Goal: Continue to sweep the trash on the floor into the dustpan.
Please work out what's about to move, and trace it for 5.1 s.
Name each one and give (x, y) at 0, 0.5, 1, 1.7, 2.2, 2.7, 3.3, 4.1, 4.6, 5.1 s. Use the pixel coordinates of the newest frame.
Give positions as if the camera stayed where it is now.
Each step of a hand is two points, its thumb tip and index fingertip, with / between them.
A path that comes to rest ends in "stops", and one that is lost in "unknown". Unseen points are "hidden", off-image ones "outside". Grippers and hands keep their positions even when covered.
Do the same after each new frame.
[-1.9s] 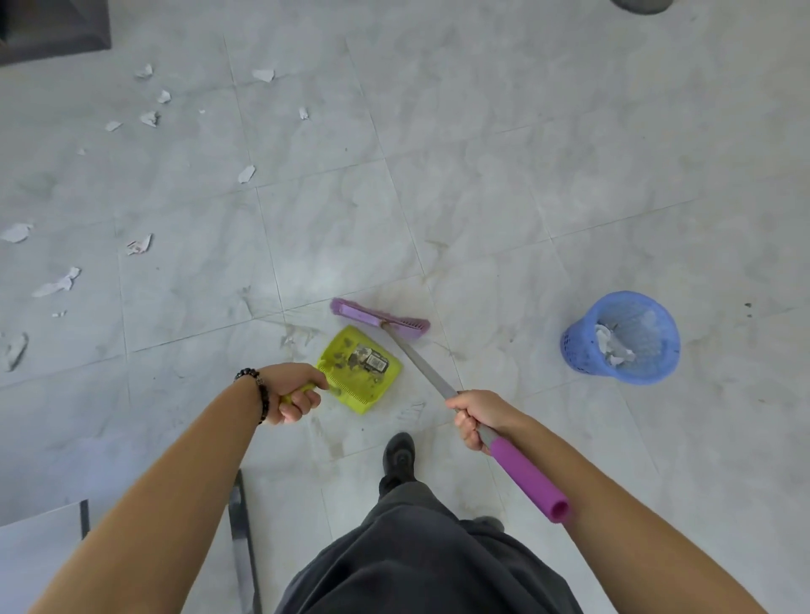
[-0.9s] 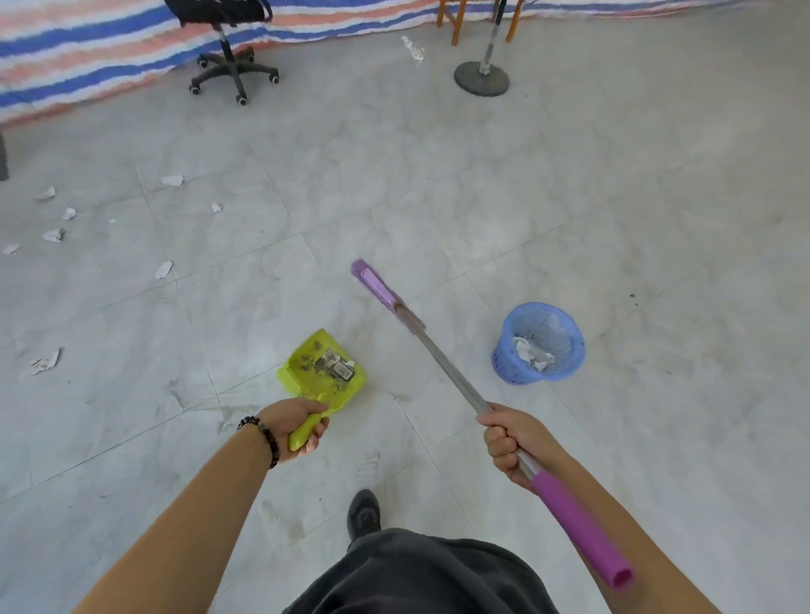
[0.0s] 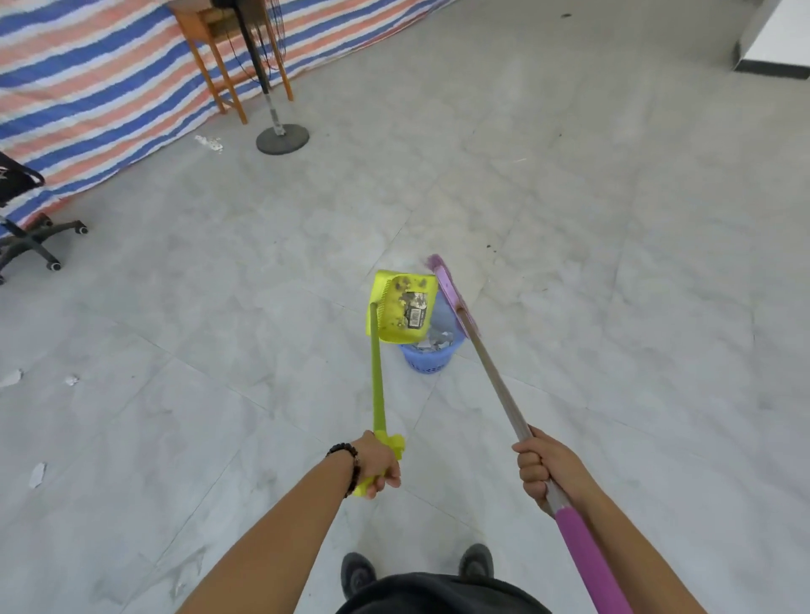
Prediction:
purple broom: (494, 373) (513, 376) (477, 361) (169, 441) outside outside outside outside outside outside
lime green dustpan: (399, 311) (404, 298) (375, 286) (57, 519) outside outside outside outside outside outside
left hand: (391, 473)/(388, 462) (379, 456)/(382, 449) (380, 413)/(374, 409) (104, 523)/(78, 532) outside outside outside outside outside outside
right hand: (515, 453)/(524, 439) (534, 454)/(544, 435) (506, 452)/(494, 413) (212, 460)/(214, 444) (28, 469)/(20, 458) outside outside outside outside outside

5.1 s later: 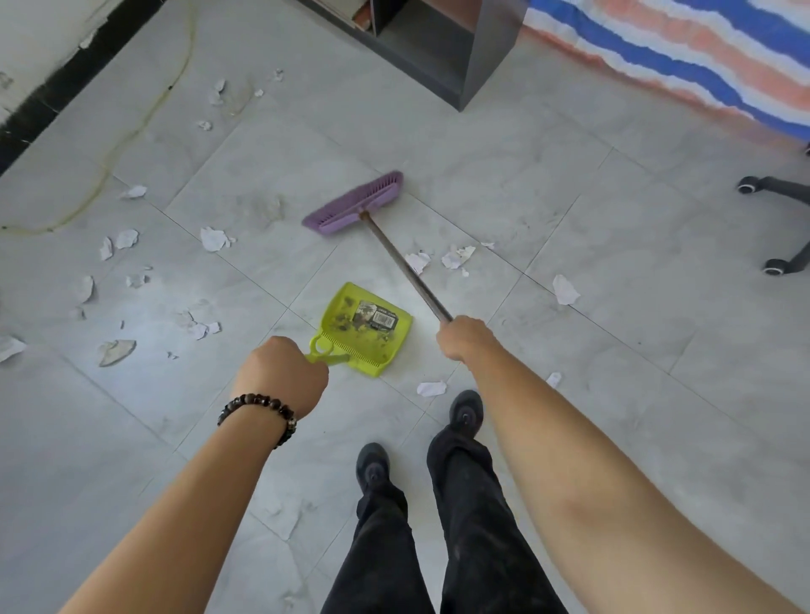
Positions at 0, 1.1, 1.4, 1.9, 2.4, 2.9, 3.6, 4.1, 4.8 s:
purple broom: (411, 272) (519, 427) (520, 548) (586, 427) (629, 598) (672, 563) outside (434, 506) (489, 580)
lime green dustpan: (362, 332) (357, 406) (355, 442) (378, 425) (436, 462) (426, 576) (298, 608) (306, 593) (328, 603)
left hand: (307, 362)/(294, 378) (325, 454)/(313, 469) (330, 484)/(318, 479) (280, 523)/(285, 499) (340, 537)/(334, 542) outside (244, 607)/outside outside outside
right hand: (453, 331)/(456, 339) (547, 523)/(542, 545) outside (578, 497)/(564, 488) outside outside outside (474, 602)/(457, 569) outside

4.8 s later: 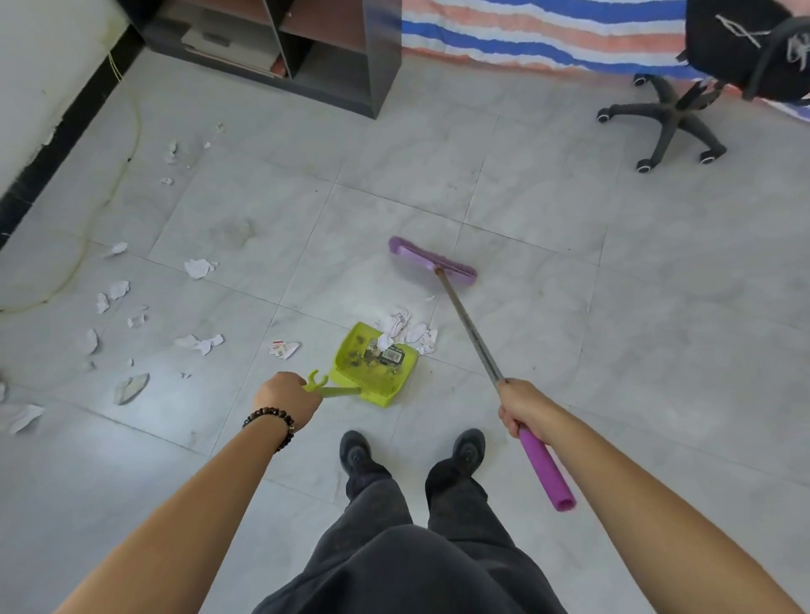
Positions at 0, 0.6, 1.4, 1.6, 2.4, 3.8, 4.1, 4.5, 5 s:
purple broom: (473, 333) (420, 383) (400, 376) (399, 400) (259, 269) (457, 357) (511, 389) (576, 392) (531, 440)
lime green dustpan: (372, 367) (355, 366) (344, 378) (335, 386) (221, 356) (483, 481) (526, 507) (536, 495) (533, 490)
paper scrap with red print: (285, 348) (285, 348) (285, 348) (285, 348) hidden (405, 395) (459, 433) (524, 483) (520, 476)
left hand: (311, 392)/(304, 401) (306, 388)/(309, 381) (295, 409)/(306, 407) (303, 401)/(308, 400) (172, 456)/(187, 444) (558, 594)/(555, 580) (585, 575)/(576, 553) (573, 555)/(562, 541) (566, 585)/(561, 562)
right hand: (504, 395)/(494, 404) (441, 445)/(436, 442) (401, 439)/(399, 436) (426, 441)/(441, 431) (311, 297)/(299, 294) (509, 339)/(507, 348) (567, 371)/(563, 379) (606, 351)/(608, 342) (575, 431)/(580, 426)

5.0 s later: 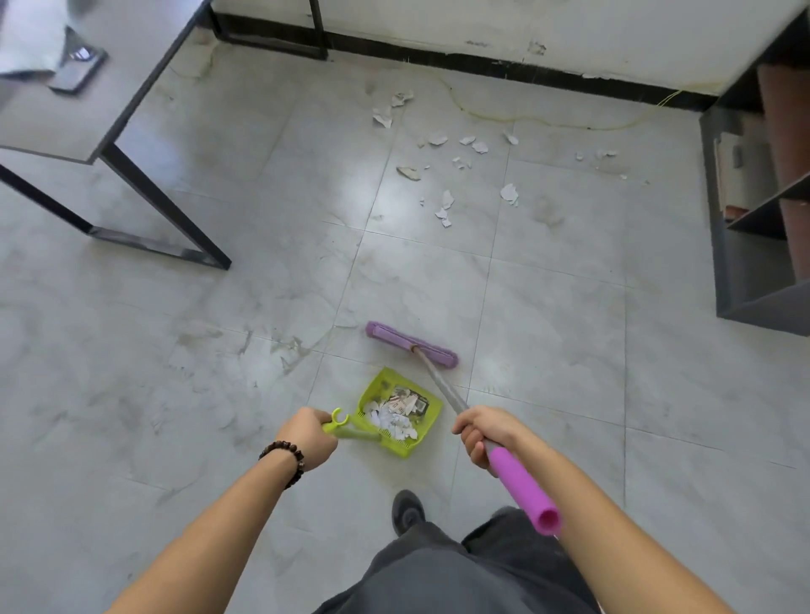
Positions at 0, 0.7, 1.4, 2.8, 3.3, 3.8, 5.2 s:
purple broom: (445, 386) (528, 189) (459, 45) (425, 29) (460, 50) (480, 55) (459, 65)
lime green dustpan: (394, 414) (460, 189) (392, 46) (375, 1) (380, 16) (412, 50) (405, 84)
paper scrap with red print: (404, 401) (454, 197) (392, 62) (377, 21) (383, 36) (410, 70) hidden
left hand: (322, 439)/(338, 438) (399, 220)/(408, 219) (367, 79)/(372, 83) (354, 11)/(356, 12) (348, 25)/(350, 31) (368, 60)/(367, 63) (383, 85)/(383, 90)
right hand: (457, 436)/(467, 428) (536, 240)/(530, 242) (479, 73)/(476, 69) (446, 42)/(449, 60) (487, 59)/(494, 64) (508, 79)/(507, 73) (486, 71)/(494, 68)

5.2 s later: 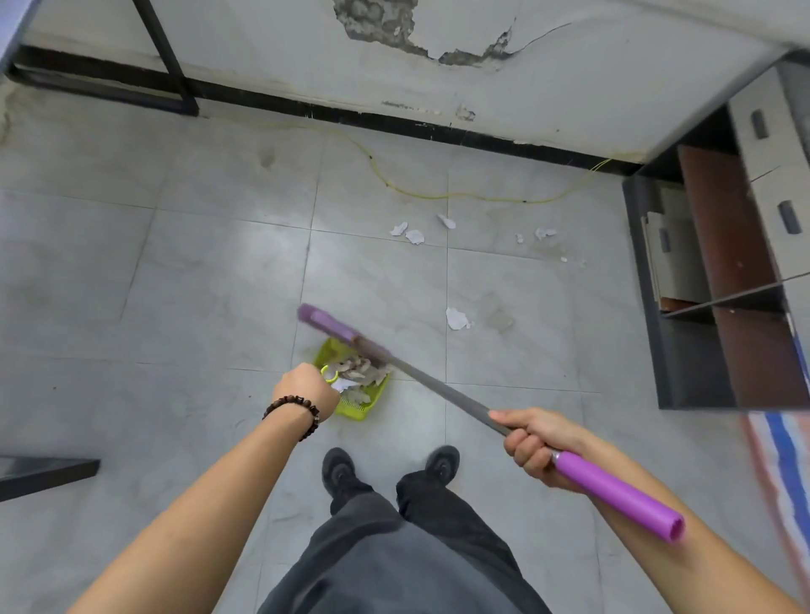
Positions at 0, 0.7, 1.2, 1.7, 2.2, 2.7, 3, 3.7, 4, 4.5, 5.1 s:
purple broom: (443, 390) (478, 369) (485, 355) (470, 375) (464, 388) (516, 315) (543, 235) (524, 175) (489, 197) (469, 149) (448, 161)
lime green dustpan: (353, 381) (374, 371) (379, 376) (372, 390) (365, 399) (404, 299) (445, 240) (450, 172) (425, 162) (392, 142) (376, 143)
rounded white paper scrap: (457, 318) (403, 324) hidden hidden hidden hidden hidden hidden hidden hidden hidden
left hand: (318, 393)/(320, 397) (326, 395)/(335, 402) (323, 397)/(331, 399) (307, 417)/(317, 420) (296, 408)/(307, 410) (339, 334)/(351, 334) (385, 259)/(392, 260) (402, 164)/(403, 172) (376, 150)/(377, 160) (357, 133)/(357, 137) (351, 138)/(349, 140)
right hand: (490, 415)/(504, 423) (476, 424)/(471, 414) (531, 403)/(511, 372) (466, 423)/(464, 418) (508, 410)/(534, 404) (534, 372)/(527, 341) (545, 278)/(537, 263) (529, 202)/(517, 206) (509, 220)/(494, 225) (478, 172)/(478, 165) (467, 174)/(476, 171)

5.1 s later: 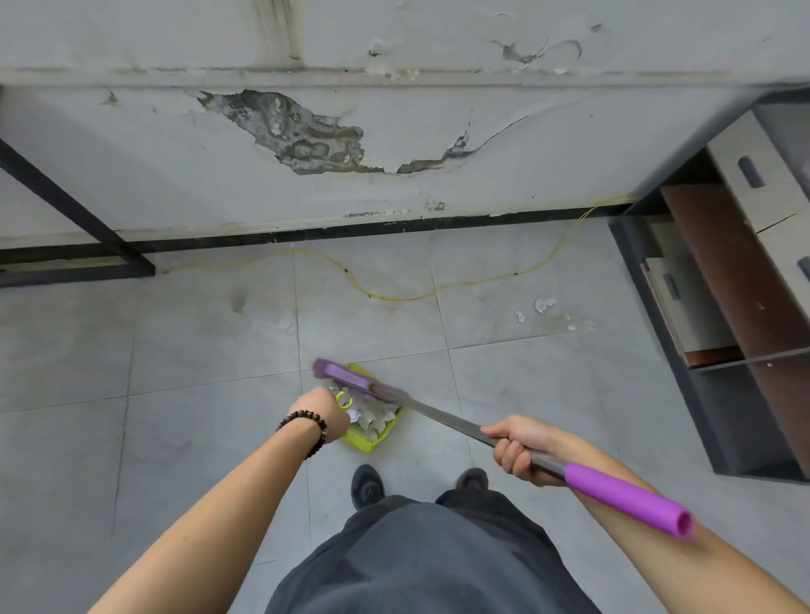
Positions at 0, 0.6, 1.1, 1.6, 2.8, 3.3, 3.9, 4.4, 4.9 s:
purple broom: (456, 423) (579, 365) (686, 300) (648, 315) (584, 306) (610, 276) (584, 298) (583, 335) (584, 515)
lime green dustpan: (363, 413) (474, 335) (570, 283) (576, 271) (521, 263) (522, 262) (530, 274) (568, 279) (549, 410)
left hand: (333, 420)/(331, 422) (433, 348)/(440, 347) (526, 284)/(527, 287) (530, 274)/(530, 282) (481, 238)/(478, 247) (479, 238)/(477, 247) (496, 253)/(493, 257) (515, 266)/(516, 274) (503, 336)/(500, 347)
right hand: (481, 434)/(495, 444) (584, 385)/(595, 392) (682, 321)/(679, 318) (654, 345)/(637, 339) (593, 332)/(603, 331) (611, 305)/(610, 302) (570, 310)/(580, 311) (558, 356)/(581, 369) (538, 535)/(560, 574)

